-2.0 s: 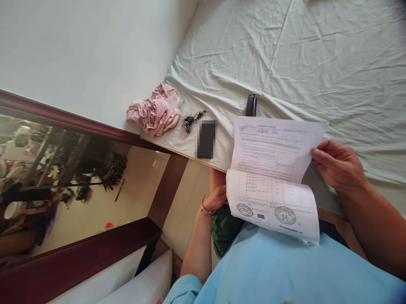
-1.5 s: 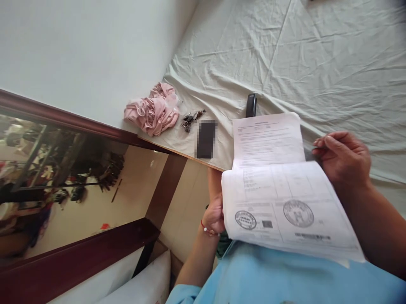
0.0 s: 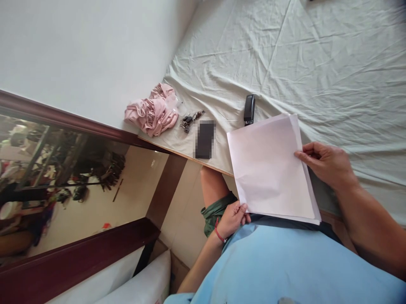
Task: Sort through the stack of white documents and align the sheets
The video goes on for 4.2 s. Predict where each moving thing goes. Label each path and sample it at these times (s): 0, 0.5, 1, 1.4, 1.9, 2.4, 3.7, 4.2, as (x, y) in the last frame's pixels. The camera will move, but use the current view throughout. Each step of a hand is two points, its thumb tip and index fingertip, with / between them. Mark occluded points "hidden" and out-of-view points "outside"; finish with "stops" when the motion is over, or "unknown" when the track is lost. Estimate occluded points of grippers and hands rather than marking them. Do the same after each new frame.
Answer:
stack of white documents: (271, 171) (271, 171) (273, 168) (277, 166) (275, 167) (275, 167) (275, 162) (278, 161)
left hand: (249, 203)/(247, 214) (245, 192)/(250, 192) (242, 188)/(246, 190) (242, 189)/(242, 188) (236, 189)/(227, 183) (233, 187)/(241, 192) (232, 191)/(233, 188) (235, 185)/(233, 186)
right hand: (296, 153)/(299, 153) (297, 154)/(299, 155) (298, 152)/(302, 157) (306, 147)/(305, 150) (302, 149)/(302, 151) (302, 150)/(303, 153) (305, 147)/(308, 152) (307, 145)/(308, 144)

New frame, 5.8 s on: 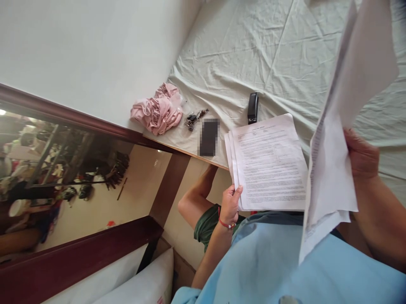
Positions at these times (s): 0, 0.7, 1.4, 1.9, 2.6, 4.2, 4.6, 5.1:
stack of white documents: (269, 166) (279, 160) (277, 160) (277, 163) (280, 162) (278, 165) (279, 167) (279, 169)
left hand: (244, 184)/(246, 185) (243, 183)/(244, 184) (244, 184)/(246, 183) (242, 183)/(245, 185) (239, 182)/(244, 189) (250, 186)/(251, 186) (238, 183)/(239, 179) (242, 184)/(246, 182)
right hand: (337, 128)/(332, 129) (305, 144)/(305, 144) (304, 144)/(309, 144) (302, 146)/(301, 142) (306, 143)/(307, 145) unknown

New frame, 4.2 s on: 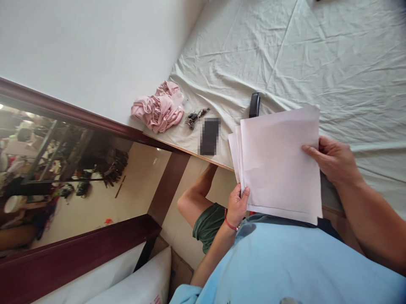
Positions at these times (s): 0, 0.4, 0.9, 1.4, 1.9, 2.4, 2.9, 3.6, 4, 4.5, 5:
left hand: (250, 186)/(251, 185) (238, 183)/(239, 179) (242, 183)/(246, 182) (248, 186)/(251, 191) (245, 183)/(248, 189) (243, 182)/(244, 188) (244, 182)/(245, 187) (242, 179)/(247, 181) (243, 180)/(247, 181) (243, 179)/(245, 190) (244, 180)/(244, 193)

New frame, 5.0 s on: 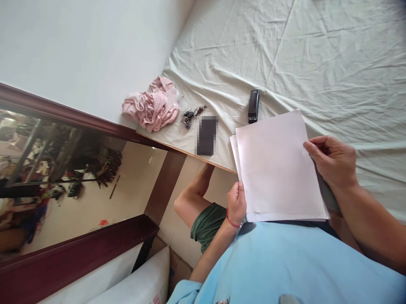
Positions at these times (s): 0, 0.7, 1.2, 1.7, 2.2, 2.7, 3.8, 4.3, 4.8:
stack of white documents: (278, 170) (275, 172) (274, 173) (276, 173) (281, 176) (283, 174) (289, 178) (291, 181) (294, 186)
left hand: (243, 182)/(243, 194) (246, 182)/(246, 183) (242, 179)/(244, 179) (256, 185)/(260, 186) (264, 194)/(267, 192) (267, 198)/(270, 199) (260, 162)/(254, 152) (261, 158)/(257, 152) (252, 151)/(254, 150)
right hand: (305, 144)/(305, 145) (297, 150)/(298, 150) (296, 152)/(296, 151) (299, 149)/(299, 147) (300, 147)/(307, 129) unknown

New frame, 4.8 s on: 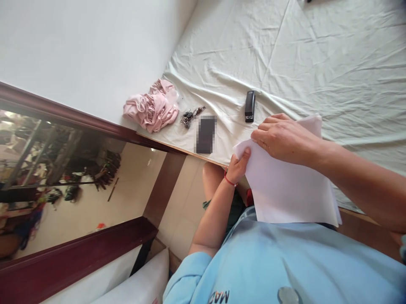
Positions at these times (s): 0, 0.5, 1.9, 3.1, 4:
stack of white documents: (289, 179) (290, 178) (288, 175) (288, 174) (276, 162)
left hand: (249, 147)/(251, 147) (256, 149)/(252, 145) (242, 144)/(250, 145) (242, 140)/(245, 148) (245, 126)/(245, 127)
right hand: (256, 138)/(260, 146) (248, 150)/(229, 155) (245, 142)/(238, 145) (253, 128)/(255, 135) (251, 116)/(259, 118)

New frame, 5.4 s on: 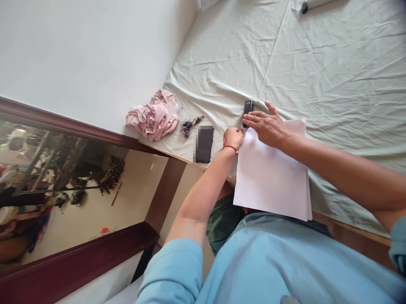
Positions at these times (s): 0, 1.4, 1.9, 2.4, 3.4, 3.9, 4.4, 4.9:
stack of white documents: (273, 170) (274, 163) (279, 155) (272, 157) (281, 151) (280, 148) (277, 148) (280, 151)
left hand: (242, 128)/(244, 136) (229, 157)/(237, 158) (243, 164)/(244, 161) (241, 164)/(239, 177) (247, 167)/(247, 176) (246, 166)/(246, 174) (245, 165)/(243, 174) (244, 171)/(243, 179)
right hand: (255, 125)/(240, 123) (300, 147)/(296, 146) (307, 143)/(308, 140) (298, 149)/(297, 151) (312, 139)/(319, 144) (313, 141)/(325, 139) (332, 170)/(336, 161) (319, 154)/(318, 154)

